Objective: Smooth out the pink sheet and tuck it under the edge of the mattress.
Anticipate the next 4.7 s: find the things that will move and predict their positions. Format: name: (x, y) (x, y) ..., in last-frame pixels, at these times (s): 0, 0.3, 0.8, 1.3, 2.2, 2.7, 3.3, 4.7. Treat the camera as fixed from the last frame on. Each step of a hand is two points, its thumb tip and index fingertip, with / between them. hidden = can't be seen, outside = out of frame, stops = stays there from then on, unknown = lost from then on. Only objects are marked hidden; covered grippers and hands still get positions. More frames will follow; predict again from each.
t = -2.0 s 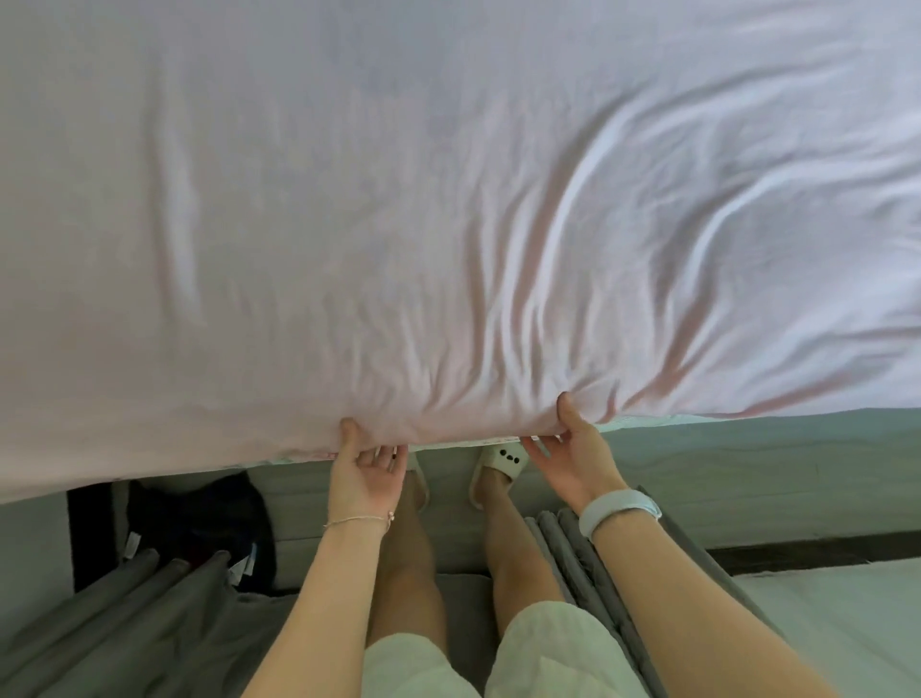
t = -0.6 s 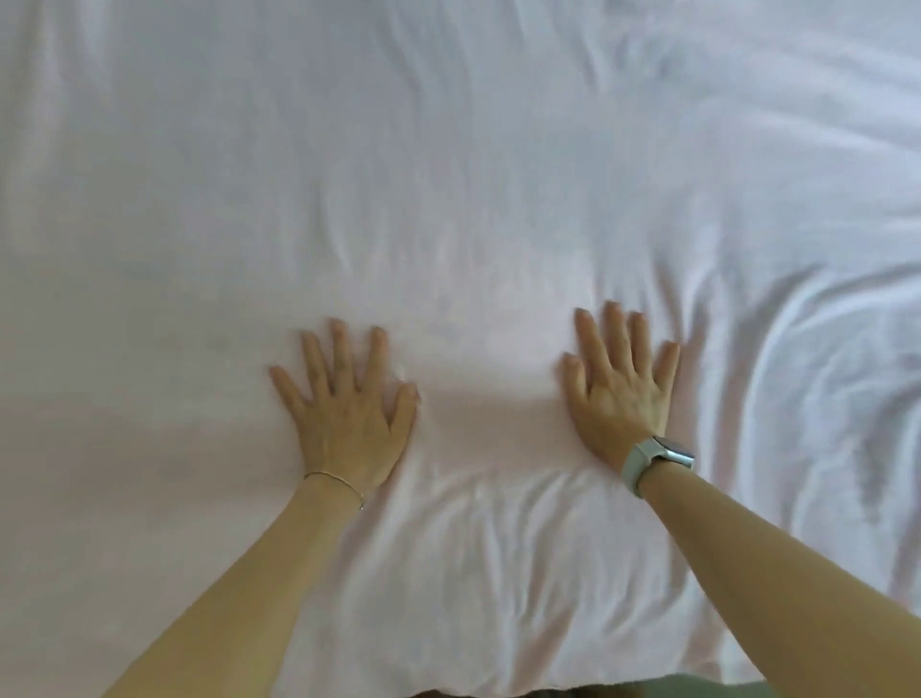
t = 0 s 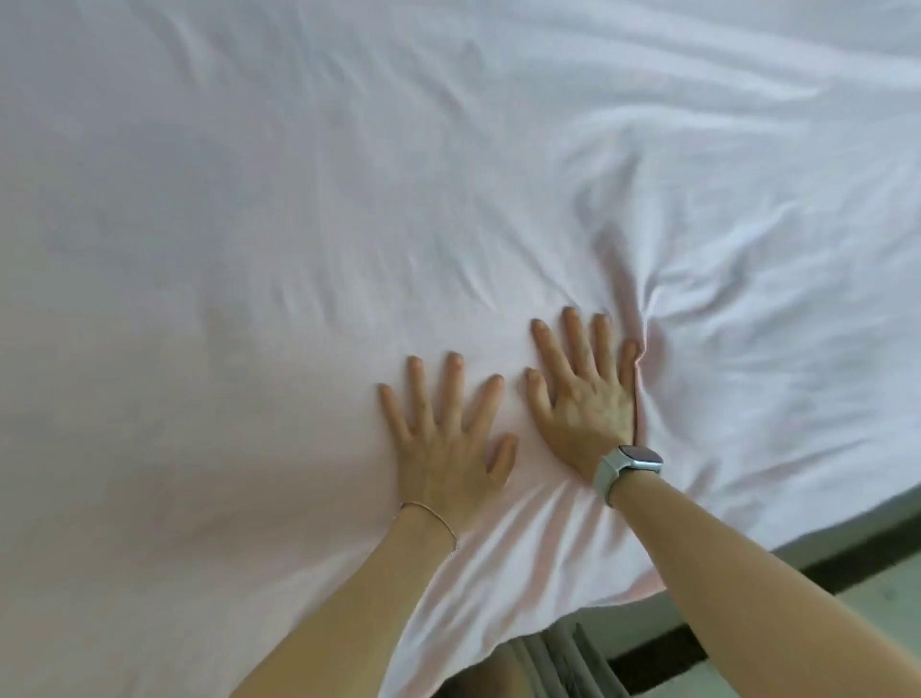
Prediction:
pink bed sheet: (432, 273) (547, 283) (558, 324) (482, 377) (608, 278) (774, 234) (815, 201) outside
left hand: (509, 440)/(491, 386) (636, 466)/(616, 408) (599, 607)/(621, 546) (505, 626)/(491, 631) (682, 515)/(655, 451) (863, 405)/(796, 357) (919, 420)/(897, 406) outside
right hand: (534, 372)/(542, 325) (711, 380)/(718, 337) (741, 485)/(749, 442) (650, 578)/(631, 552) (870, 403)/(882, 382) (906, 348)/(887, 353) outside outside

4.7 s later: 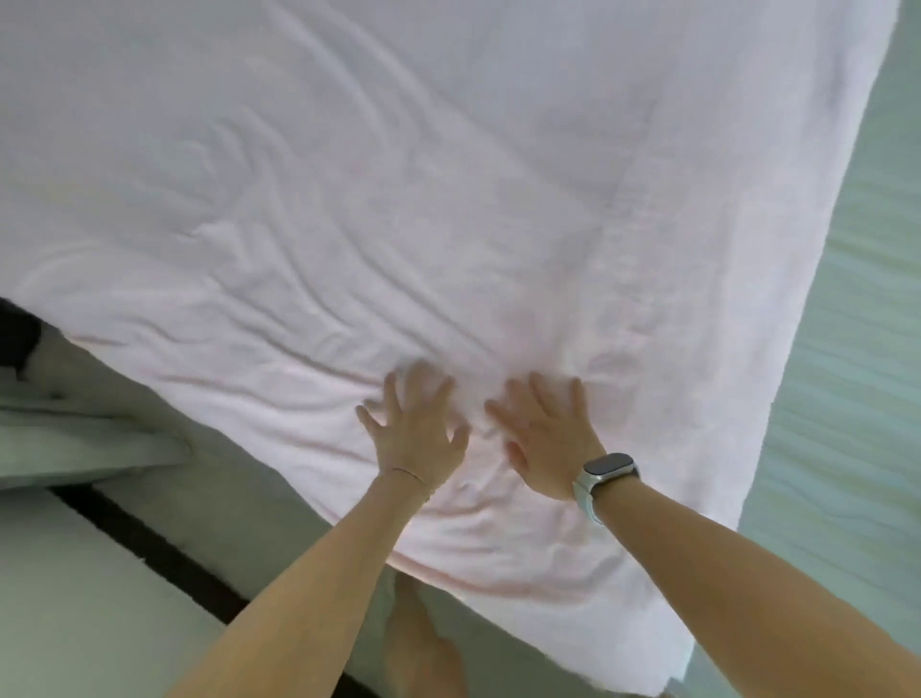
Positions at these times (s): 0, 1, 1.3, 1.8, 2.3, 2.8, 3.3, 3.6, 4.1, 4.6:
pink bed sheet: (489, 245) (581, 360) (568, 353) (506, 349) (454, 361) (374, 252) (327, 216) (324, 231) (246, 230) (190, 227)
left hand: (462, 421)/(449, 377) (509, 620)/(530, 653) (544, 669)/(562, 682) (438, 583)/(429, 581) (407, 614)/(417, 611) (240, 433)/(251, 439) (177, 389)/(205, 401) (189, 407)/(219, 414) (67, 310)/(101, 340) (58, 351)/(84, 355)
right hand: (512, 445)/(491, 407) (633, 651)/(613, 608) (701, 664)/(671, 668) (550, 608)/(570, 603) (487, 634)/(512, 629) (328, 421)/(324, 400) (295, 402)/(286, 373) (299, 443)/(281, 416) (167, 334)/(173, 311) (119, 330)/(118, 308)

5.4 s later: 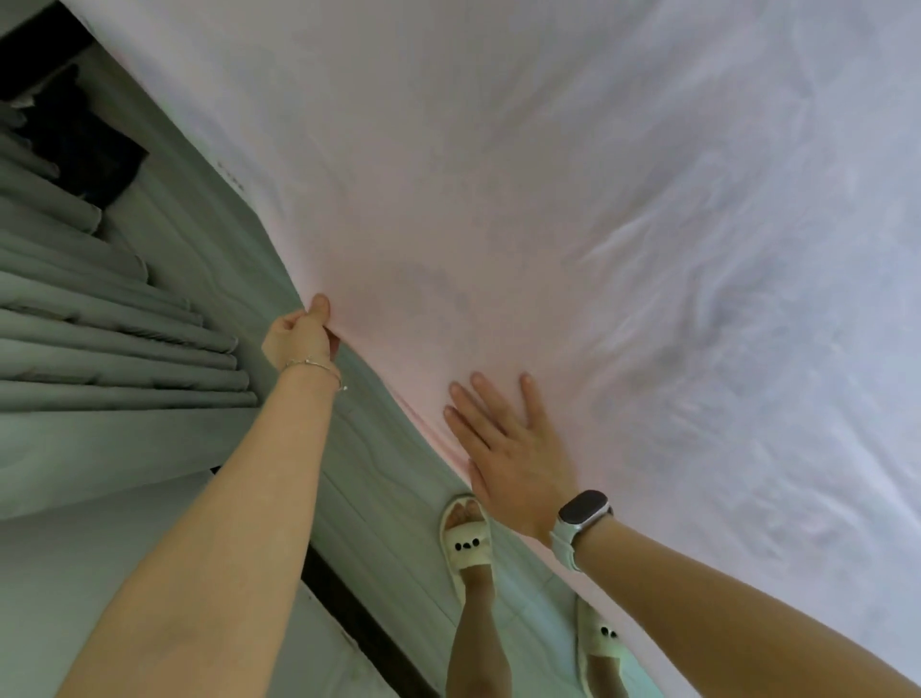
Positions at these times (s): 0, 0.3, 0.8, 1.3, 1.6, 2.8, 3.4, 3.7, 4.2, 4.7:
pink bed sheet: (604, 266) (634, 281) (662, 333) (700, 361) (771, 404) outside outside outside outside outside
left hand: (326, 294)/(321, 311) (352, 315)/(362, 327) (392, 379)/(396, 386) (462, 443)/(465, 452) (503, 465)/(495, 463) outside outside outside outside outside
right hand: (472, 460)/(455, 412) (568, 452)/(562, 399) (571, 564)/(541, 494) (617, 603)/(579, 538) (632, 672)/(602, 622) outside outside outside outside outside

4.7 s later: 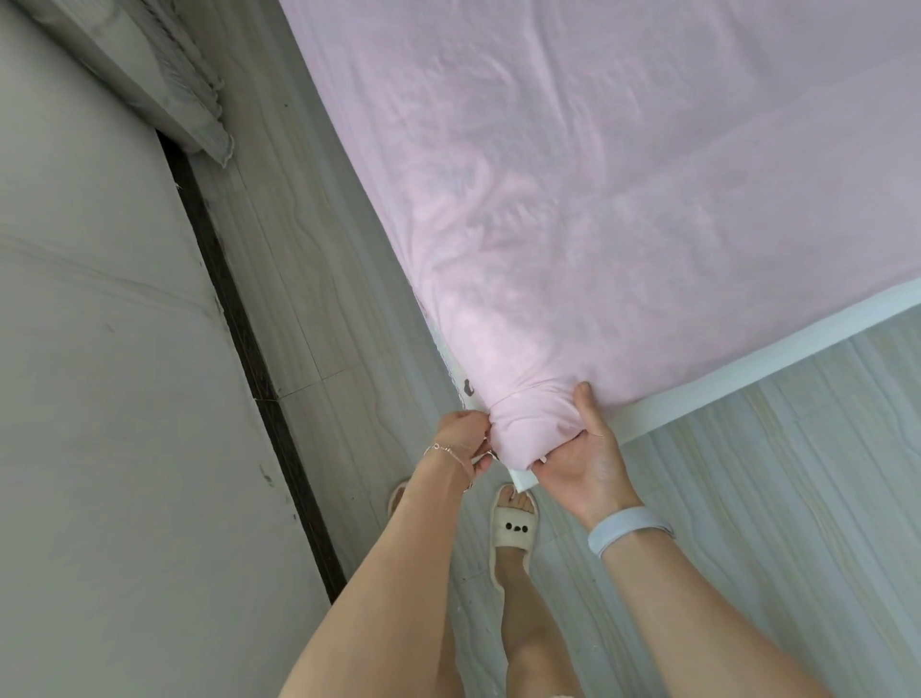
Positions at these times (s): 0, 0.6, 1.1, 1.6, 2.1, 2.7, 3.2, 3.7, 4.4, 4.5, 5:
pink bed sheet: (583, 180) (591, 188) (604, 194) (606, 199) (631, 145) (782, 87) (903, 36) outside outside outside outside
left hand: (487, 423)/(488, 419) (525, 401)/(509, 397) (517, 424)/(513, 420) (514, 464)/(511, 460) (581, 361)/(578, 306) (774, 287)/(748, 239) outside outside outside outside outside
right hand: (572, 380)/(536, 384) (567, 395)/(550, 403) (578, 379)/(575, 338) (601, 467)/(581, 444) (626, 436)/(609, 409) (862, 227)/(832, 206) outside outside outside outside outside

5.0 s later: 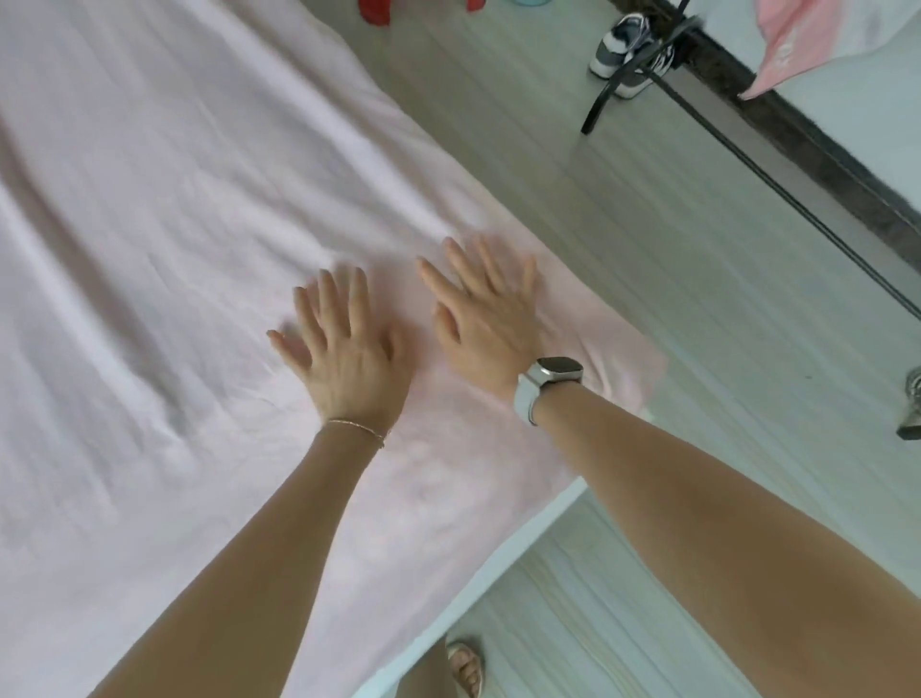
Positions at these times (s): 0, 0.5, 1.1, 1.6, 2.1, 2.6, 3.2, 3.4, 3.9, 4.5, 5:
pink bed sheet: (252, 353) (253, 305) (235, 214) outside outside (128, 157) (120, 146) (136, 151) (107, 109) (110, 133) (186, 206)
left hand: (395, 330)/(361, 281) (524, 361)/(486, 321) (407, 198)/(362, 195) (153, 157)/(71, 160) (198, 118)/(153, 146) (367, 100)/(339, 137) (403, 118)/(387, 105) (404, 126)/(391, 105) (404, 130)/(394, 101) (399, 130)/(393, 124) (465, 218)/(475, 224)
right hand: (444, 310)/(429, 270) (517, 259)/(519, 238) (508, 160)/(483, 156) (181, 106)/(131, 110) (213, 120)/(158, 114) (349, 62)/(318, 70) (369, 70)/(352, 65) (363, 51)/(353, 55) outside/(342, 24) (358, 8)/(353, 29) (442, 136)/(405, 140)

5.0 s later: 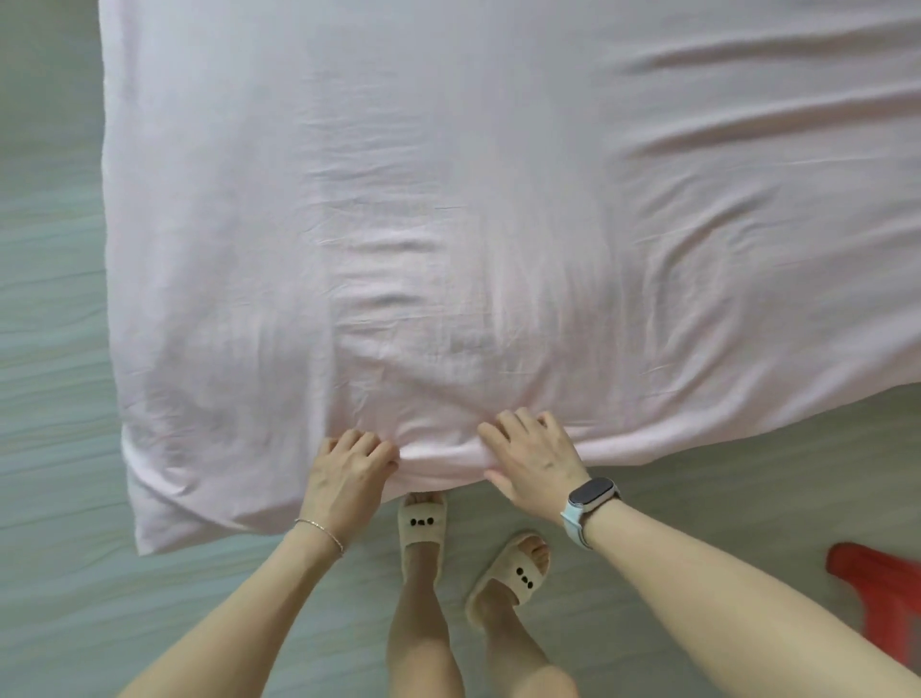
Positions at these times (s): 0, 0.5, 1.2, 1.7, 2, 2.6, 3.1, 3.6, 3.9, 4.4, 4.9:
pink bed sheet: (482, 230) (446, 247) (444, 224) (579, 211) (699, 192) (723, 194) (732, 173) (762, 182) (840, 176) outside outside
left hand: (385, 453)/(384, 464) (376, 482)/(377, 490) (354, 432)/(337, 385) (609, 503)/(589, 483) (750, 458)/(743, 385) (751, 395)/(765, 381) (776, 424)/(799, 415) (837, 384)/(833, 336) outside outside outside
right hand: (498, 485)/(502, 443) (463, 491)/(464, 482) (459, 435)/(450, 421) (720, 485)/(685, 461) (821, 433)/(805, 366) (861, 377)/(851, 364) outside/(888, 391) outside/(874, 334) outside outside outside

